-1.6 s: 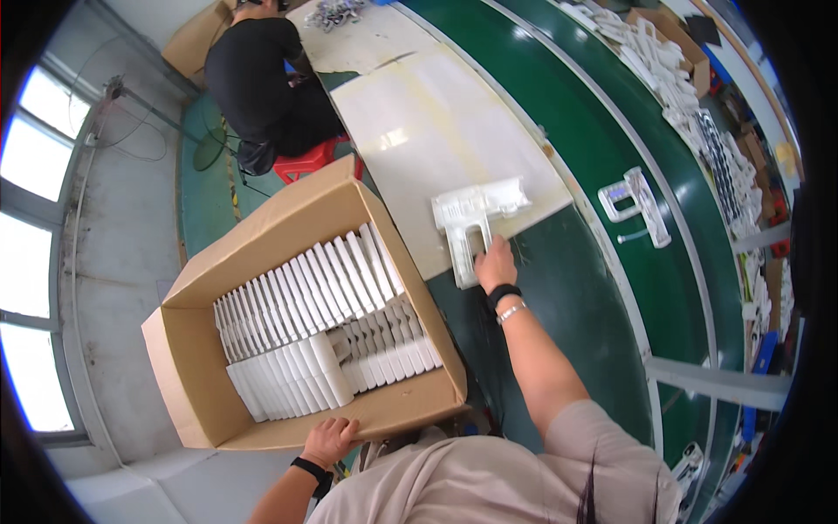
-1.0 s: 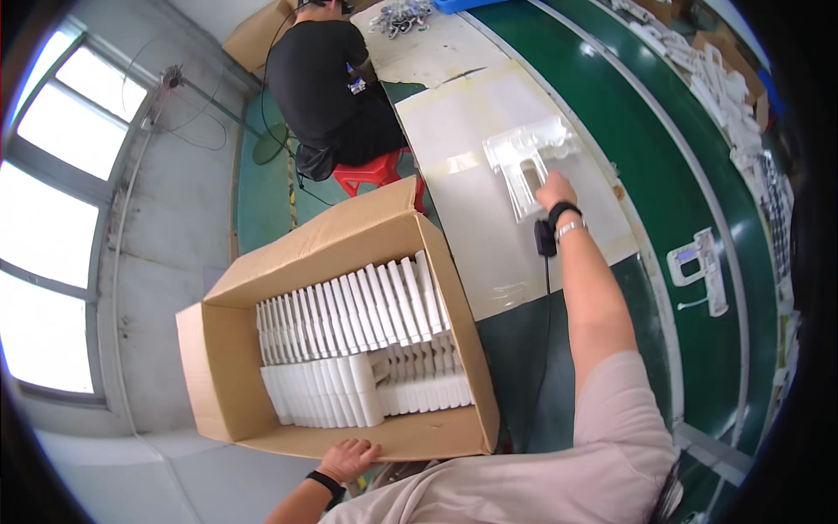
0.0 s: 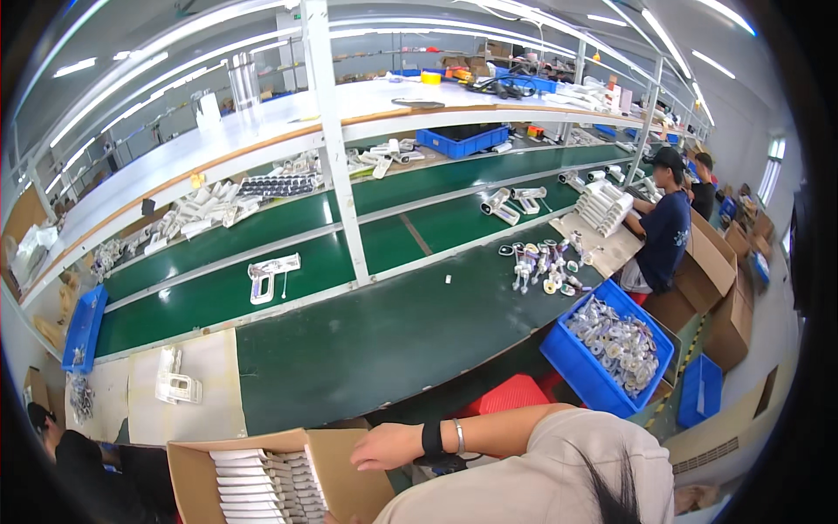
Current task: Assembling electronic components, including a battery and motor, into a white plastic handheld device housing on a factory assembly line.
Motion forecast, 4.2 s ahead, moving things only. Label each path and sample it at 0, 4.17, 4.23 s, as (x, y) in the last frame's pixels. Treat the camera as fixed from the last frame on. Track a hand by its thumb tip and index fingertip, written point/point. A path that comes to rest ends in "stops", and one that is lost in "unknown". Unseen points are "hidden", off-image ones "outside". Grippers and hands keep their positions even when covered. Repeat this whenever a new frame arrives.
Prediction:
right hand: (362, 471)/(360, 465) (451, 455)/(449, 449) (452, 456)/(450, 450)

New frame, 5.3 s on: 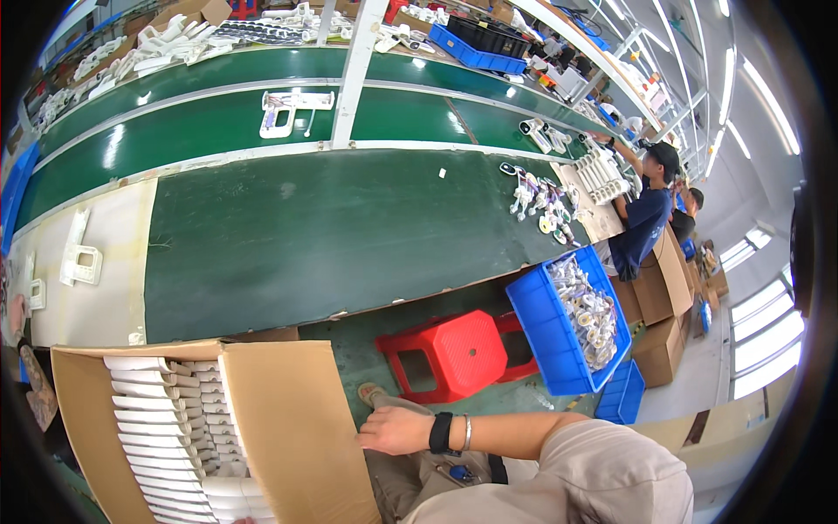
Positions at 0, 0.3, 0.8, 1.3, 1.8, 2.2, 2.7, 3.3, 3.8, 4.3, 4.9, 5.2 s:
stack of about eight white housings: (238, 500) (238, 500) (238, 500) (238, 500) (238, 500) (272, 514) (271, 515) (267, 519) (271, 523) outside (116, 305) (161, 202)
left hand: (253, 520)/(247, 522) (253, 519)/(226, 513) (263, 518)/(230, 508) (267, 515)/(235, 505) outside outside outside outside outside outside (107, 393)/(118, 374) (149, 252)/(158, 251)
right hand: (367, 447)/(367, 440) (357, 462)/(345, 458) (320, 472)/(316, 464) (163, 462)/(179, 459) (211, 477)/(215, 467) (248, 487)/(244, 467) (243, 490)/(242, 477) (240, 494)/(245, 483) (241, 499)/(246, 490) outside/(209, 510) (133, 202)/(127, 177) (183, 130)/(172, 139)

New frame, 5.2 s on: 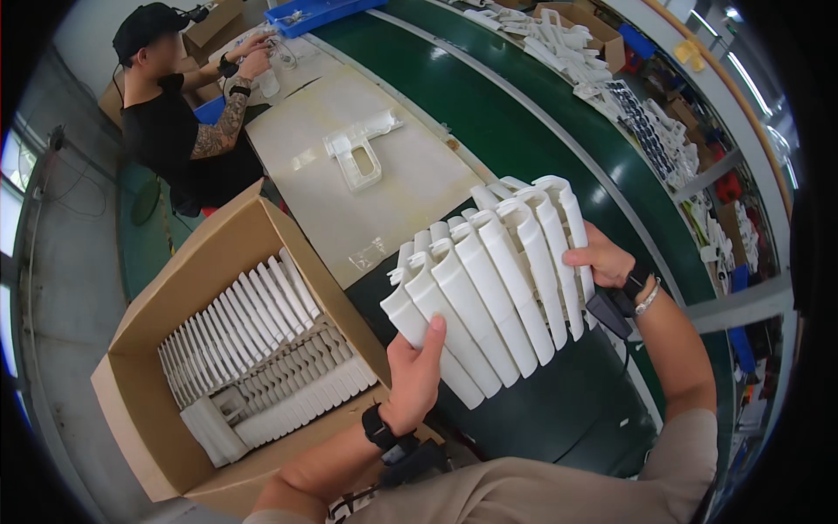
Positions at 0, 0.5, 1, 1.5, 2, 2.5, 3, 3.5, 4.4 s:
stack of about eight white housings: (490, 286) (419, 251) (405, 251) (382, 196) (374, 189) stops
white plastic housing half: hidden hidden hidden hidden (404, 282) (427, 298) (459, 321) (413, 243) (403, 250)
left hand: (441, 320)/(445, 308) (391, 320)/(389, 302) (368, 308)/(412, 304) (382, 261)/(419, 259) (336, 345)/(360, 337) (200, 427)/(209, 424) (214, 412)/(224, 411) (410, 283)/(424, 261) (414, 275)/(422, 261)
right hand: (565, 260)/(542, 217) (436, 203)/(406, 188) (418, 194)/(413, 182) (395, 157)/(394, 144) (457, 220)/(456, 188) (489, 316)/(500, 281) (508, 345)/(518, 307) (440, 277)/(449, 253) (426, 266)/(433, 253)

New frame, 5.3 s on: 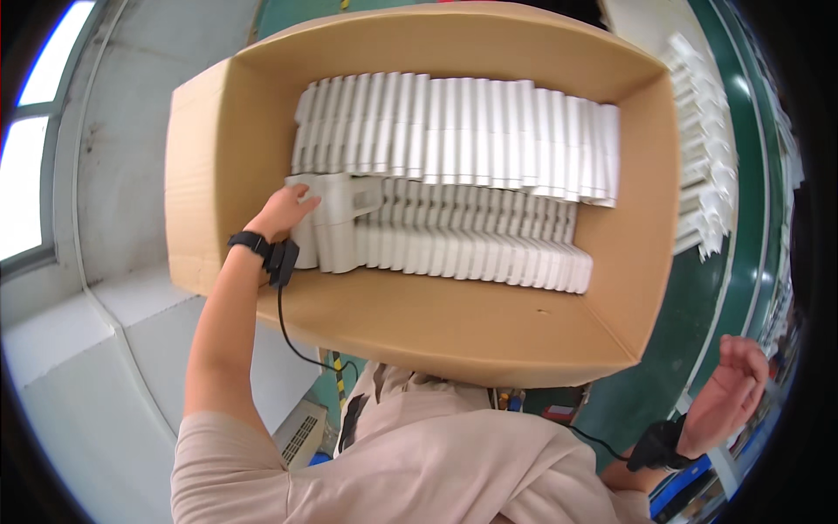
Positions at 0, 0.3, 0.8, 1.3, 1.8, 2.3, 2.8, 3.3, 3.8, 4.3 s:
stack of four white housings: (325, 223) (339, 226) (335, 232) (306, 257) (655, 397) (635, 396) (637, 386) (646, 396) (633, 383) (655, 370)
left hand: (318, 199)/(305, 190) (321, 192)/(304, 201) (321, 193)/(312, 194) (288, 212)/(284, 209) (627, 474)/(635, 378) (617, 439)/(639, 402) (608, 430)/(631, 410) (626, 408)/(674, 379) (618, 414)/(670, 381) (666, 383)/(678, 354)
right hand: (753, 382)/(753, 349) (363, 213)/(369, 210) (330, 220)/(355, 199) (304, 234)/(317, 207) (627, 459)/(710, 370) (651, 427)/(659, 376) (657, 410)/(663, 366) (667, 402)/(685, 374) (637, 416)/(634, 389) (676, 378)/(669, 353)

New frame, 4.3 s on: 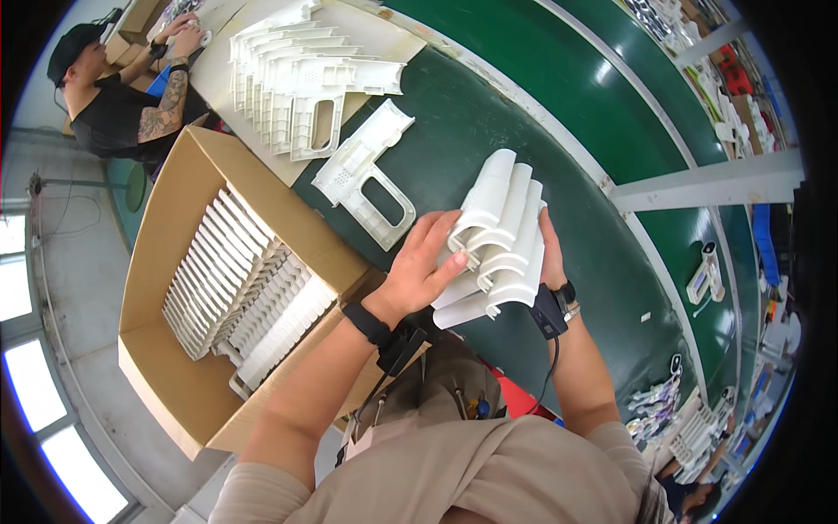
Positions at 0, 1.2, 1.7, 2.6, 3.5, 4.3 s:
white plastic housing half: (363, 168) (363, 168) (363, 168) (351, 88) hidden hidden
stack of four white housings: (495, 238) (486, 222) (452, 182) (393, 141) (377, 140) (365, 120)
left hand: (464, 255)/(454, 211) (405, 190)/(399, 187) (383, 156)/(409, 171) (334, 126)/(331, 133) (248, 261)/(245, 249) (184, 377)/(185, 370)
right hand: (545, 207)/(504, 202) (553, 209)/(514, 218) (509, 158)/(471, 154) (456, 122)/(420, 116) (438, 131)/(429, 156) (365, 164)/(345, 176)

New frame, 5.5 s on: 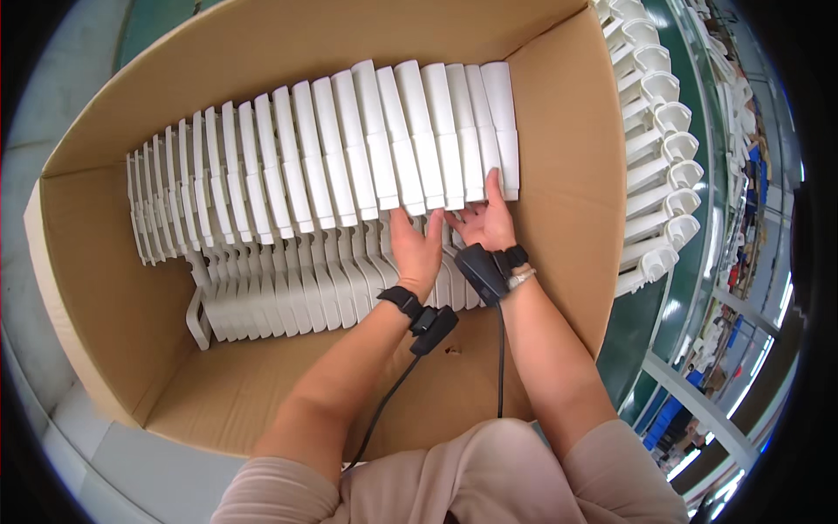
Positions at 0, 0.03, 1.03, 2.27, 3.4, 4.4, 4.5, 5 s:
stack of six white housings: (448, 136) (449, 139) (469, 219) (606, 356) (566, 277) (639, 326) stops
stack of nine white housings: (304, 157) (304, 157) (304, 157) (304, 157) (304, 157) (319, 159) (320, 159) (330, 168)
left hand: (433, 212)/(402, 195) (435, 212)/(404, 194) (400, 306)/(369, 279) (627, 336)/(619, 305) (547, 331)/(566, 296) (284, 181)/(248, 183) (268, 185)/(244, 194) (261, 204)/(267, 192)
right hand: (490, 170)/(468, 177) (493, 171)/(469, 177) (510, 322)/(515, 296) (613, 404)/(586, 383) (592, 342)/(592, 333) (431, 147)/(411, 156) (424, 142)/(399, 155) (439, 156)/(401, 170)

